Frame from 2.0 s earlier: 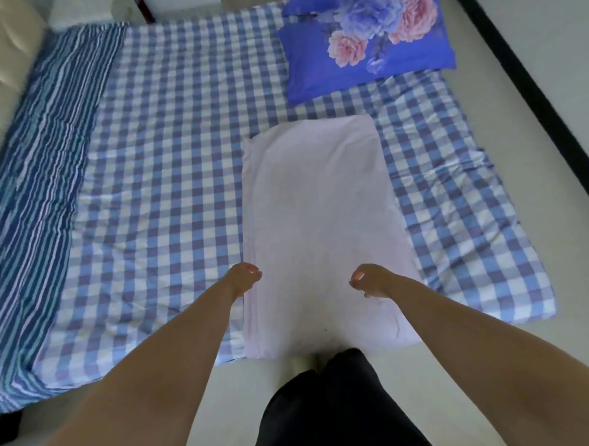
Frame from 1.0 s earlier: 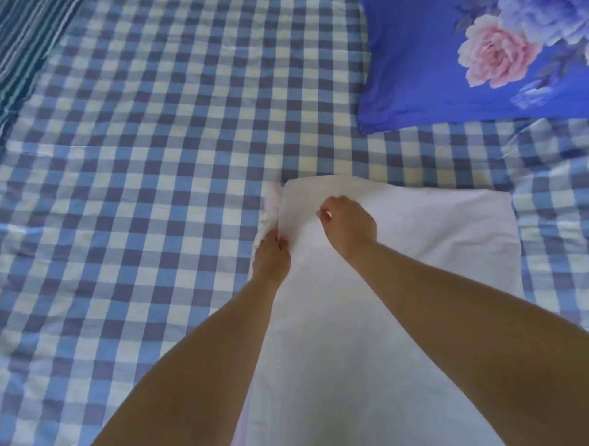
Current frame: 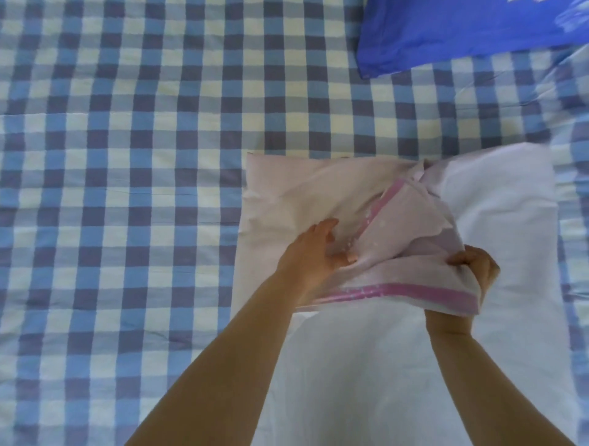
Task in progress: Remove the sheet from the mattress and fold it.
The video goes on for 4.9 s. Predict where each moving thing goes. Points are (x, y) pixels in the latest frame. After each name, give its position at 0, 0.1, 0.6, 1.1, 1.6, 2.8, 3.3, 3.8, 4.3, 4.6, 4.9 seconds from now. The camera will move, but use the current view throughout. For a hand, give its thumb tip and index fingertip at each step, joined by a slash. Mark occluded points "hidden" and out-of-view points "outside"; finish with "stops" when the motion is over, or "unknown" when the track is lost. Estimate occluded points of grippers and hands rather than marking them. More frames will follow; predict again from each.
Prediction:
pale pink sheet with floral border: (400, 331) (394, 336) (387, 335) (380, 337) (391, 340) (380, 321) (376, 315) (365, 310) (367, 308) (371, 311) (372, 311)
left hand: (351, 251)/(332, 219) (375, 274)/(354, 221) (331, 208)/(337, 203) (287, 218)/(261, 231) (317, 269)/(286, 238) (343, 225)/(323, 168) (337, 224)/(324, 156) (341, 225)/(329, 155) (341, 226)/(329, 155) (340, 223)/(328, 157) (396, 233)/(401, 200)
right hand: (435, 262)/(439, 262) (450, 272)/(451, 268) (413, 296)/(408, 295) (418, 296)/(414, 293) (412, 284)/(412, 272) (400, 222)/(396, 204) (403, 203)/(396, 183) (526, 210)/(523, 194) (521, 168)/(525, 134) (436, 344)/(406, 333) (421, 212)/(419, 179)

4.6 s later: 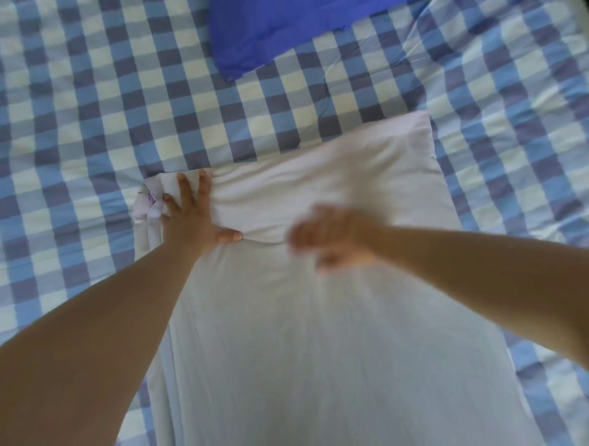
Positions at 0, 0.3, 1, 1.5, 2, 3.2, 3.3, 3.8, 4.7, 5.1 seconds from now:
pale pink sheet with floral border: (322, 308) (323, 315) (331, 360) (343, 411) outside outside outside outside outside outside
left hand: (241, 236)/(204, 174) (293, 232)/(292, 196) (224, 369)/(193, 346) outside outside outside outside outside outside outside
right hand: (331, 344)/(301, 341) (306, 205)/(299, 171) (428, 322)/(456, 293) outside outside outside outside outside outside outside

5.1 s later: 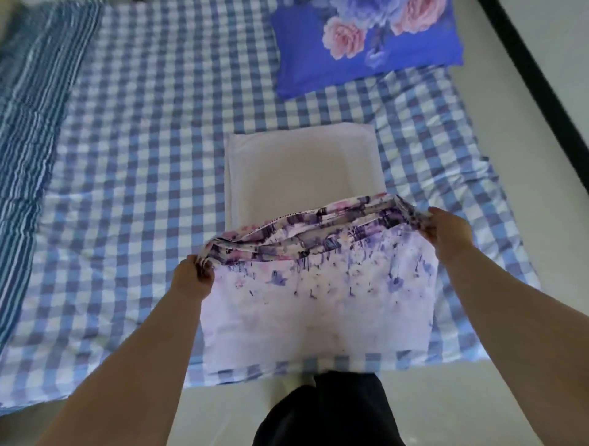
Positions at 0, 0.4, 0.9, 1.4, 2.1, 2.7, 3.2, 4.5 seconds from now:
pale pink sheet with floral border: (315, 262) (309, 205) (305, 204) (307, 207) (312, 228) (311, 223) (313, 226) (344, 201)
right hand: (425, 221)/(425, 209) (395, 114)/(387, 115) (331, 196)/(340, 181) (328, 296)/(334, 266) (379, 288)/(375, 287) (350, 189)/(351, 165) (296, 228)/(301, 199) (377, 194)/(361, 208)

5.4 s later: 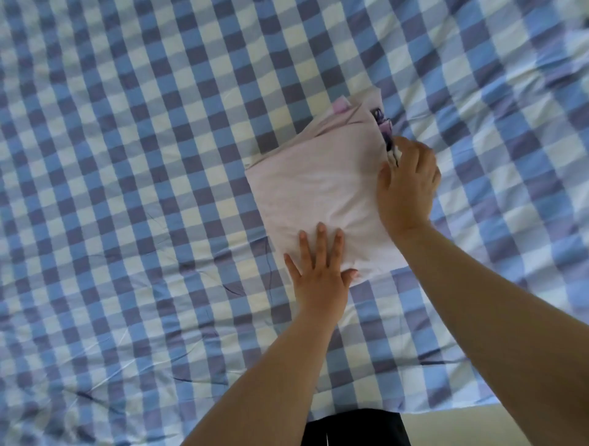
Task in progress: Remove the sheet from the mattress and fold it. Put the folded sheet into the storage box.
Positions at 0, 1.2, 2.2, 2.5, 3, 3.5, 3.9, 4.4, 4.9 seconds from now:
pale pink sheet with floral border: (327, 189) (251, 261) hidden hidden hidden hidden outside outside outside
left hand: (352, 266)/(333, 230) (289, 316)/(231, 273) outside outside outside outside outside outside outside
right hand: (382, 166)/(395, 144) (278, 247)/(295, 220) outside outside outside outside outside outside outside

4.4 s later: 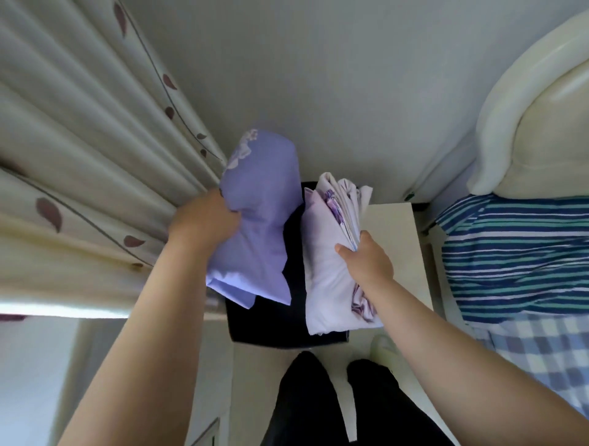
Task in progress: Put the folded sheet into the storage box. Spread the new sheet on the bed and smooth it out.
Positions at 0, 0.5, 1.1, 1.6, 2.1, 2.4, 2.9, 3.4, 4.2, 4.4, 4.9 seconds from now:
pale pink sheet with floral border: (336, 257) (297, 298) (297, 298) (297, 298) (297, 298) hidden hidden hidden hidden hidden hidden
purple floral sheet: (258, 219) (246, 201) (338, 215) (556, 271) outside outside outside outside outside outside outside
left hand: (232, 200)/(225, 194) (209, 182)/(200, 161) (327, 187)/(320, 172) outside outside outside outside outside outside outside outside
right hand: (338, 241)/(356, 236) (342, 257)/(356, 243) (386, 263)/(374, 268) (582, 324)/(540, 326) outside outside outside outside outside outside outside

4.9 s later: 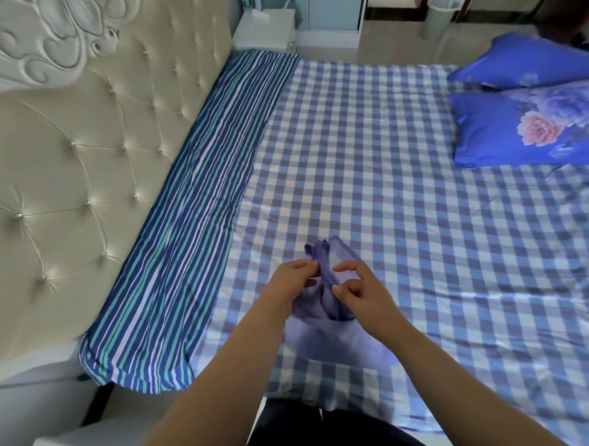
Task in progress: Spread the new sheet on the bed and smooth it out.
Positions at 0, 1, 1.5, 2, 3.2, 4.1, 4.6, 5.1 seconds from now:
purple floral sheet: (333, 313) (346, 282) (394, 241) (408, 234) (353, 293) (326, 300) (284, 267) (290, 290)
left hand: (317, 261)/(325, 269) (220, 231)/(232, 234) (219, 188)/(234, 205) (318, 156)/(336, 155) (313, 320)/(311, 289) (277, 256)/(269, 255) (211, 146)/(197, 127) (179, 177)/(183, 168)
right hand: (338, 285)/(333, 271) (464, 205)/(448, 207) (456, 111)/(484, 87) (362, 237)/(361, 239) (309, 297)/(302, 286) (294, 248)/(301, 215) (296, 295)/(288, 270) (326, 303)/(323, 302)

